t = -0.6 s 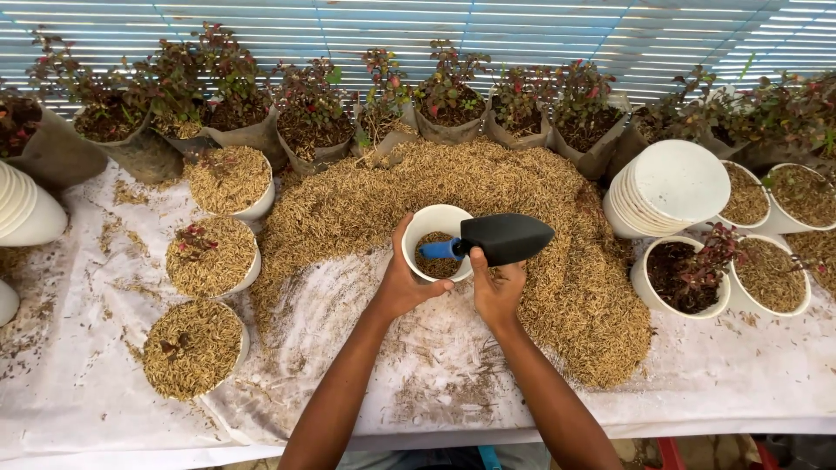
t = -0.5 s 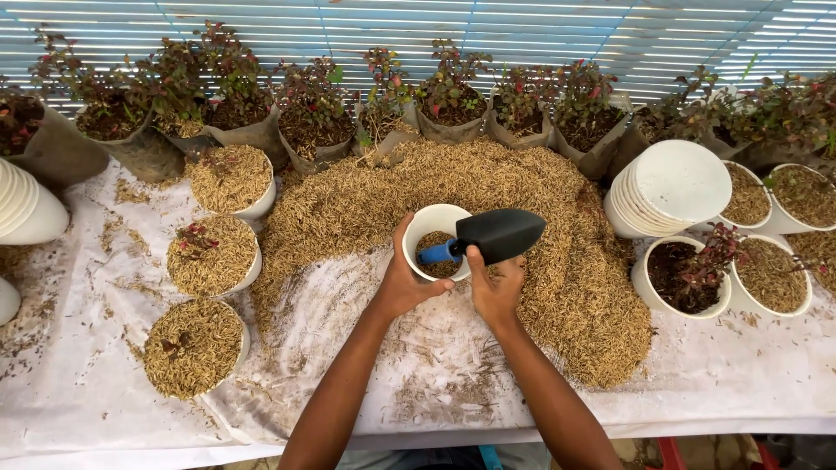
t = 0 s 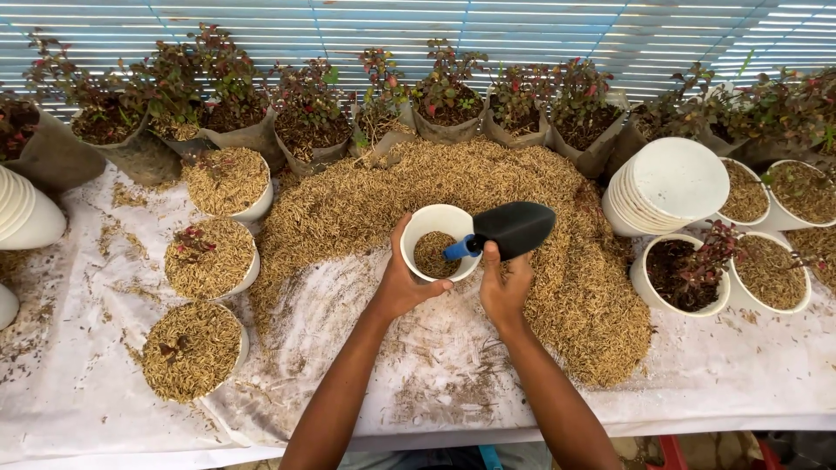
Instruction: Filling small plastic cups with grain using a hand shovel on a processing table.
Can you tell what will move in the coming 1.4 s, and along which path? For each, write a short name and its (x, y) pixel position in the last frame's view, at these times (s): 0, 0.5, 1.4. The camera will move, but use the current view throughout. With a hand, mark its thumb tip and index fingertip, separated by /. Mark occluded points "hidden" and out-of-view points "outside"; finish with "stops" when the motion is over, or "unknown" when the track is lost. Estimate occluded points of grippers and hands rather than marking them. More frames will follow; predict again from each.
black hand shovel with blue handle: (498, 234) (480, 240) (502, 235)
right hand: (488, 247)/(485, 242) (472, 252)/(472, 241) (488, 248)/(483, 241)

